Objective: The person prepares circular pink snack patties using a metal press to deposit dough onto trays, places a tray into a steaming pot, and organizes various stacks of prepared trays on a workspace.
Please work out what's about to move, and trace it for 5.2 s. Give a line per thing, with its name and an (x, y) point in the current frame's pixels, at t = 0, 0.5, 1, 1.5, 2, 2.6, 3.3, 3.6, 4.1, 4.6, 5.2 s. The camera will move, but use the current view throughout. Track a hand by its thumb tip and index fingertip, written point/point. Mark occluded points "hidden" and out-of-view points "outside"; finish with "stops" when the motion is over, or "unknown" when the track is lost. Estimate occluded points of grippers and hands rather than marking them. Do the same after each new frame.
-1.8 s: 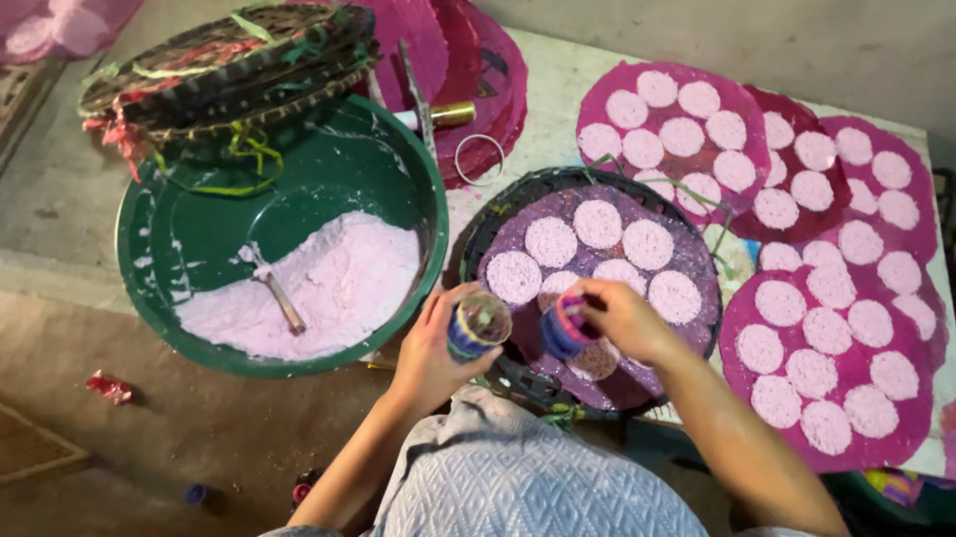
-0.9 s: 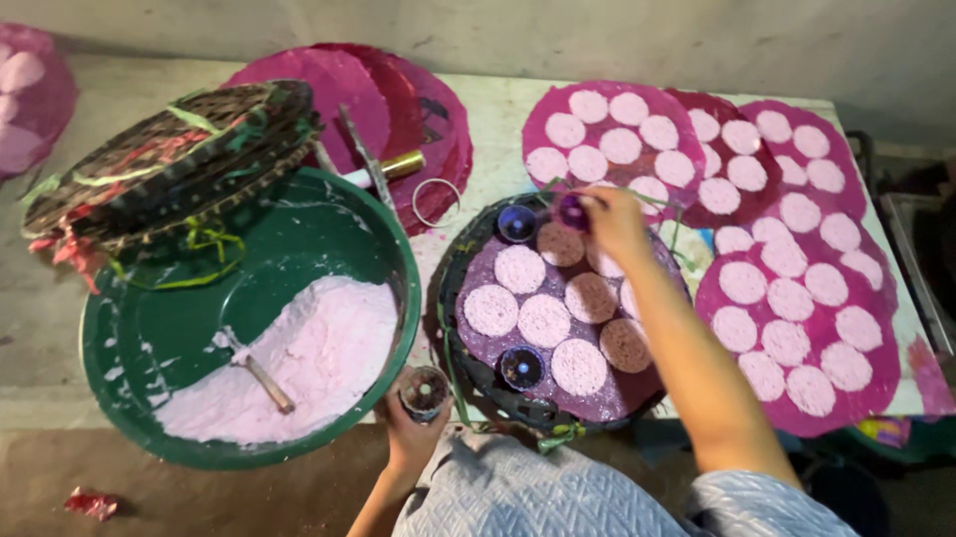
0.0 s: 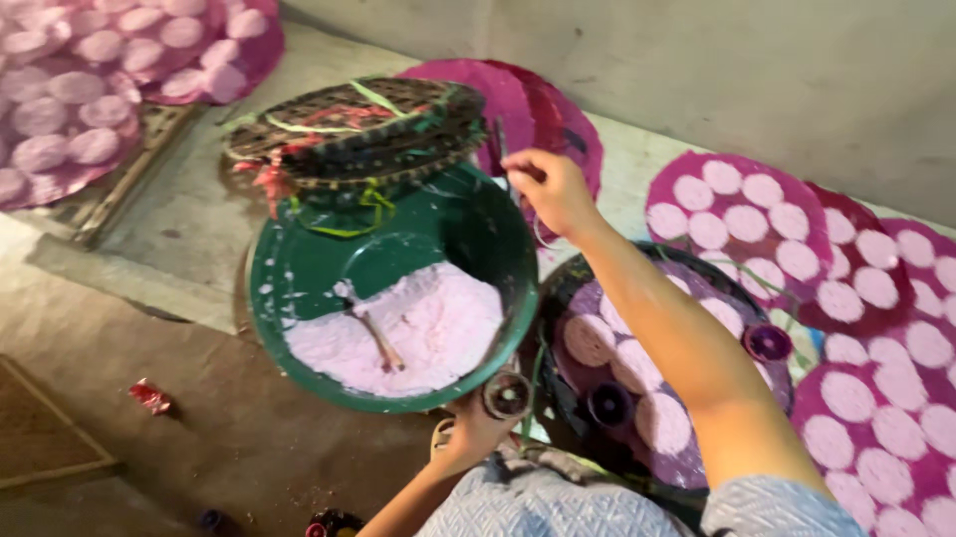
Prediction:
woven tray with green and red ribbons: (353, 116) (347, 120) (343, 120) (482, 36) (734, 258) (713, 371) (677, 380) (591, 387) stops
bright pink sheet of ten patties: (881, 440) (881, 440) (881, 440) (881, 440) (881, 440) (881, 440) (881, 440) (881, 440) (881, 440) outside outside
stack of colorful plastic cups: (506, 395) (519, 384) (487, 359) (514, 333) (525, 322) (521, 311) (536, 297) stops
left hand: (525, 409)/(501, 374) (520, 396)/(513, 357) (494, 360)/(489, 319) (530, 352)/(503, 303) (545, 352)/(522, 306) (539, 354)/(519, 313) (580, 403)/(565, 372) (583, 398)/(568, 370) (817, 468)/(831, 440) (868, 437)/(861, 395) outside/(952, 420)
right hand: (516, 179)/(509, 168) (417, 144)/(408, 134) (428, 151)/(424, 134) (598, 94)/(603, 101) (878, 399)/(898, 415) (810, 490)/(819, 501) outside/(785, 497) (843, 536)/(875, 501) outside outside outside

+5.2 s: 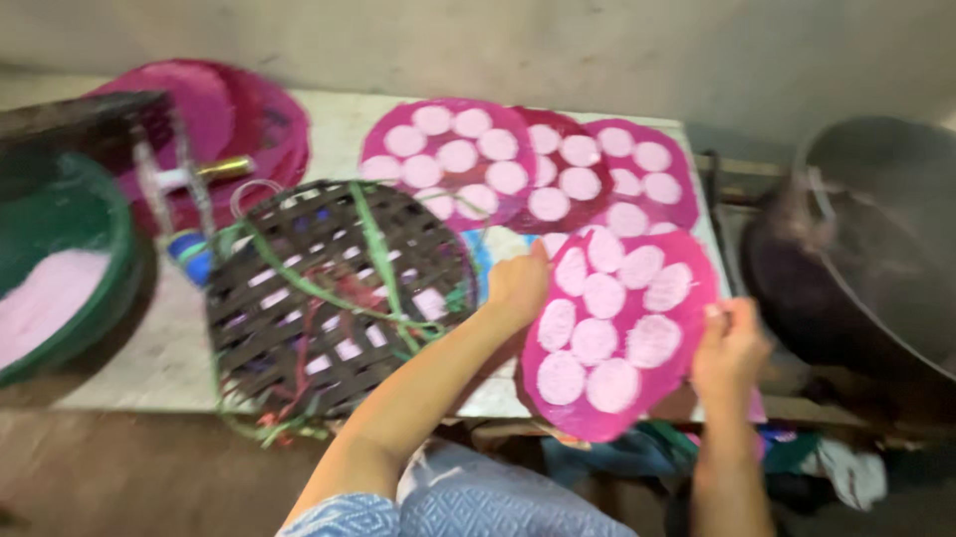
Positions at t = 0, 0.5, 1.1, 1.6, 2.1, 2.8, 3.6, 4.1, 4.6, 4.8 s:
dark woven tray with blue string: (67, 119) (67, 119) (67, 119) (67, 119) (67, 119) (67, 119) (67, 119) (67, 119) outside outside
bright pink sheet of ten patties: (615, 328) (362, 278) (303, 268) stops
stack of colorful plastic cups: (191, 255) (191, 255) (205, 257) (220, 256) (209, 256) (195, 248) stops
brown plastic cup: hidden hidden hidden hidden (225, 203) (228, 328) (388, 212) (373, 226) (373, 226) hidden
left hand: (543, 264)/(529, 254) (245, 245)/(236, 243) (203, 285)/(186, 274) (218, 247)/(189, 234) (214, 265)/(180, 239) (198, 289)/(181, 262) (243, 365)/(217, 313) outside outside outside
right hand: (712, 307)/(718, 308) (482, 211)/(484, 213) (202, 226)/(193, 210) (186, 226)/(203, 222) (247, 229)/(246, 187) (256, 376)/(246, 312) (394, 241)/(417, 206) (446, 231)/(464, 213) (411, 255)/(424, 246) (294, 224)/(321, 208)

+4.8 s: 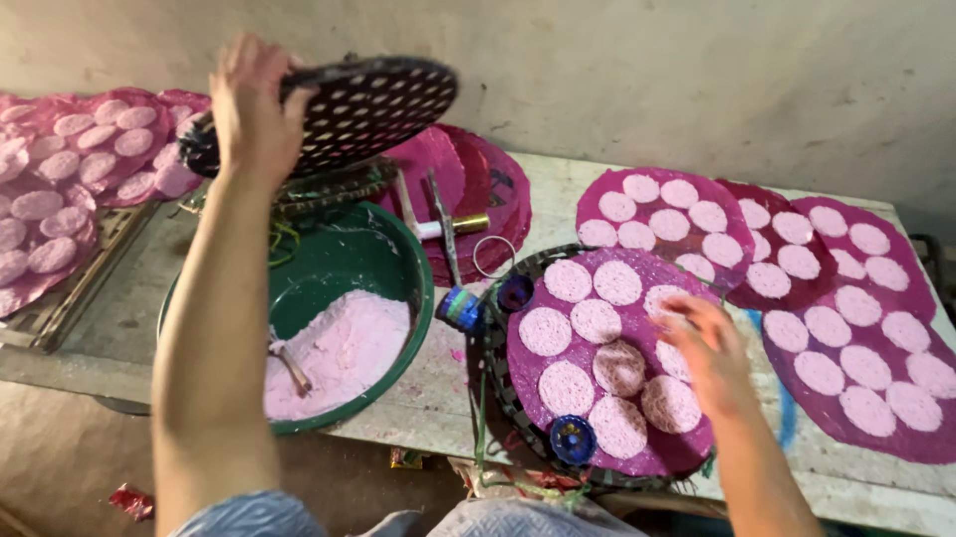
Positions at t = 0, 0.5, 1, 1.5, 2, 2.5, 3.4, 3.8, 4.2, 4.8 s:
dark woven tray with blue string: (321, 116) (622, 282) (620, 351) (615, 354) (605, 367) stops
translucent purple-pink sheet of nine patties: (863, 365) (863, 365) (863, 365) (863, 365) (863, 365) (909, 367) outside (895, 326) (617, 353) (602, 344)
left hand: (313, 94)/(296, 79) (499, 365)/(486, 322) (490, 331)/(493, 311) (494, 338)/(483, 320) (690, 344)/(698, 311) (819, 347)/(777, 333) (910, 295)/(888, 309) (685, 269)/(677, 276) (499, 366)/(492, 363) (476, 298)/(463, 298)
right hand: (678, 319)/(673, 297) (774, 322)/(756, 277) (762, 375)/(764, 352) (747, 380)/(761, 357) (931, 409)/(939, 397) outside outside outside (729, 314)/(735, 311) (744, 337)/(752, 329)

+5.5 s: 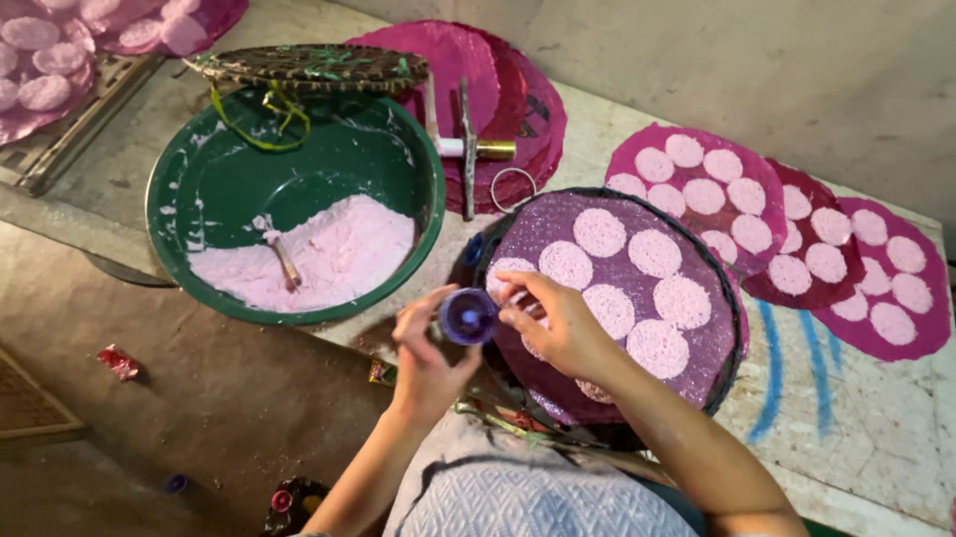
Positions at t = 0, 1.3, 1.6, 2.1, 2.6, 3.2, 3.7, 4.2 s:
woven tray with thin green string: (311, 66) (311, 66) (300, 59) (307, 32) (541, 138) (627, 287) (593, 302) (599, 310)
left hand: (475, 344)/(436, 300) (462, 148)/(449, 109) (329, 73)/(319, 41) (315, 16)/outside (482, 220)/(477, 200) (510, 301)/(504, 256) (489, 334)/(471, 288) (537, 297)/(525, 244)
right hand: (512, 318)/(507, 284) (719, 254)/(730, 240) (750, 295)/(762, 276) (795, 347)/(804, 333) (805, 242)/(748, 197) (741, 371)/(771, 331) (695, 378)/(727, 347) (800, 341)/(805, 325)

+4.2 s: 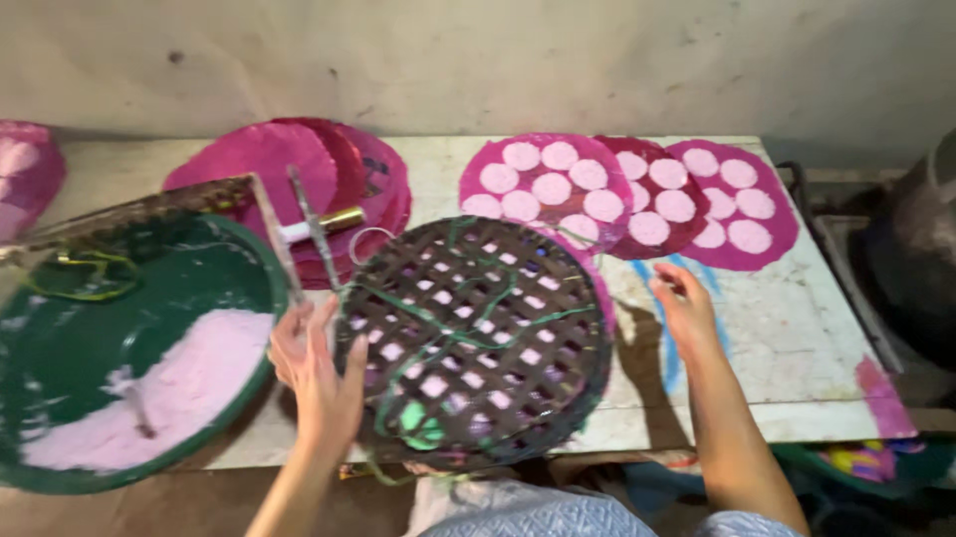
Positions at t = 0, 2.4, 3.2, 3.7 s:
pink sheet of patties with dark patch: (545, 189) (659, 43) (488, 287) (488, 287)
left hand: (367, 344)/(335, 302) (461, 13)/(448, 20) (337, 364)/(333, 342) (373, 292)/(368, 264)

